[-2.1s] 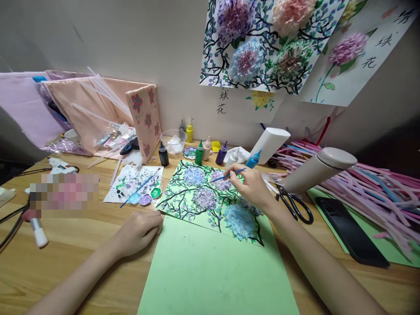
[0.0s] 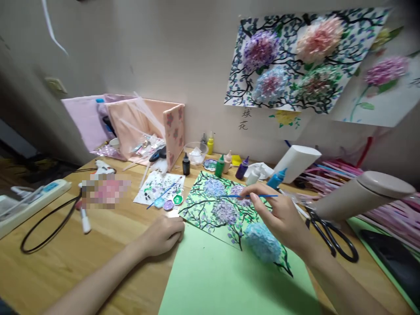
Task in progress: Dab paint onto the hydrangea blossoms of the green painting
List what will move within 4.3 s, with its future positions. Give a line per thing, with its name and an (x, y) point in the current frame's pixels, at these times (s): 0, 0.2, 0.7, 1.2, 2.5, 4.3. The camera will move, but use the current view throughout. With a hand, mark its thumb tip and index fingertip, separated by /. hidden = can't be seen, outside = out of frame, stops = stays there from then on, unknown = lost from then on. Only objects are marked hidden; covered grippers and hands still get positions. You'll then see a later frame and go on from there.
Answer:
thin blue paintbrush: (248, 196) (192, 206) (177, 201) (279, 168) (250, 185) (255, 185)
left hand: (175, 230)/(177, 240) (174, 237)/(179, 244) (180, 242)/(182, 245) (241, 303)/(230, 304) (271, 308)/(274, 306) unknown
right hand: (247, 195)/(238, 197) (196, 207)/(185, 207) (175, 201)/(171, 205) (277, 164)/(272, 169) (247, 181)/(243, 189) (252, 182)/(246, 189)

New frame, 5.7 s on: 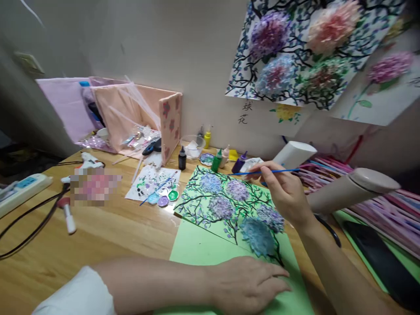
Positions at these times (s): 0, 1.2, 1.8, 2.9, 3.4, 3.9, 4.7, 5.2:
thin blue paintbrush: (264, 172) (250, 185) (249, 186) (218, 191) (175, 196) (220, 174) (246, 172) (243, 174)
left hand: outside/(291, 289) outside/(263, 312) outside/(263, 313) outside/(264, 305) unknown
right hand: (260, 171)/(248, 173) (250, 184)/(243, 188) (249, 185)/(242, 188) (217, 189)/(208, 195) (175, 195)/(171, 202) (218, 175)/(209, 179) (243, 170)/(237, 175) (242, 172)/(236, 177)

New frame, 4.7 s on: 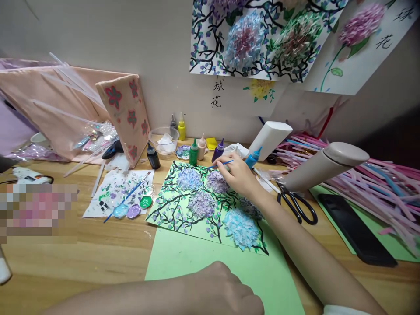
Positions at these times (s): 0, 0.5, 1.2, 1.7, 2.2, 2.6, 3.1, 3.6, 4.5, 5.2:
thin blue paintbrush: (221, 164) (219, 166) (219, 165) (220, 164) (215, 170) (151, 208) (141, 215) (233, 159) (222, 163) (222, 163)
left hand: outside/(248, 314) outside/(247, 313) outside/(240, 311) outside/(244, 309) unknown
right hand: (218, 163)/(213, 169) (217, 165)/(212, 171) (217, 164)/(213, 169) (217, 163)/(213, 169) (220, 167)/(207, 173) (152, 209)/(143, 214) (142, 215)/(137, 220) (236, 152)/(221, 159) (221, 162)/(213, 165) (221, 162)/(214, 167)

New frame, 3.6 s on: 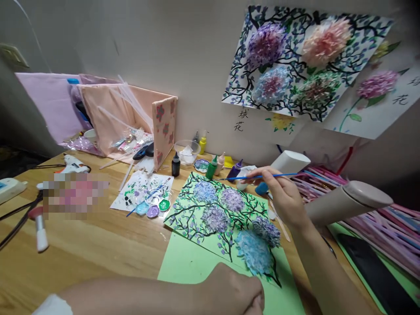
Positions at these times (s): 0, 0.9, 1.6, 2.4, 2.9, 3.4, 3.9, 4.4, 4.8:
thin blue paintbrush: (259, 177) (242, 180) (242, 180) (250, 178) (188, 215) (165, 208) (236, 175) (238, 177) (234, 179)
left hand: (254, 303)/(256, 301) (250, 296)/(252, 299) (248, 296)/(252, 300) (250, 298)/(253, 300) (258, 312)/(250, 305) unknown
right hand: (262, 172)/(247, 176) (242, 179)/(233, 181) (242, 179)/(234, 182) (251, 179)/(239, 181) (190, 219)/(178, 219) (164, 209)/(159, 214) (236, 174)/(223, 175) (240, 176)/(232, 179) (236, 177)/(229, 179)

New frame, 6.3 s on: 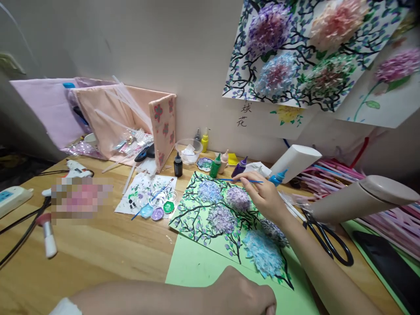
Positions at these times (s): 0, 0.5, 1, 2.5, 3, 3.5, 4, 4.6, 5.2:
thin blue paintbrush: (240, 179) (175, 220) (176, 220) (238, 179) (239, 178) (239, 177) (237, 178) (235, 180) (258, 174)
right hand: (244, 180)/(234, 182) (177, 224)/(168, 226) (177, 223)/(169, 224) (239, 179)/(234, 182) (240, 178)/(235, 182) (241, 177)/(235, 180) (240, 178)/(233, 181) (237, 180)/(229, 180) (258, 172)/(246, 175)

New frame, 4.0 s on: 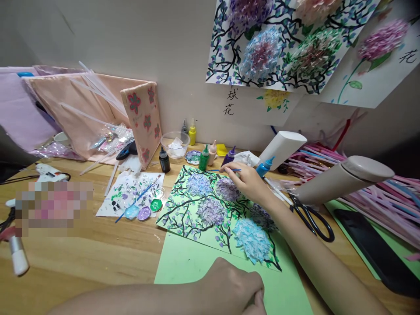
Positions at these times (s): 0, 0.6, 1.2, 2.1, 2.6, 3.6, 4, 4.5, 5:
thin blue paintbrush: (224, 170) (223, 171) (244, 164) (254, 168) (222, 185) (185, 212) (251, 179) (235, 178) (237, 177)
left hand: (251, 297)/(254, 296) (253, 298)/(253, 297) (252, 297)/(249, 294) (215, 288)/(220, 270) (215, 286)/(217, 269) (215, 286)/(216, 265) (214, 284)/(221, 266) stops
right hand: (227, 169)/(221, 173) (224, 171)/(216, 172) (244, 162)/(232, 166) (257, 168)/(243, 170) (218, 186)/(208, 185) (192, 216)/(180, 215) (257, 178)/(246, 180) (241, 177)/(231, 179) (240, 177)/(232, 180)

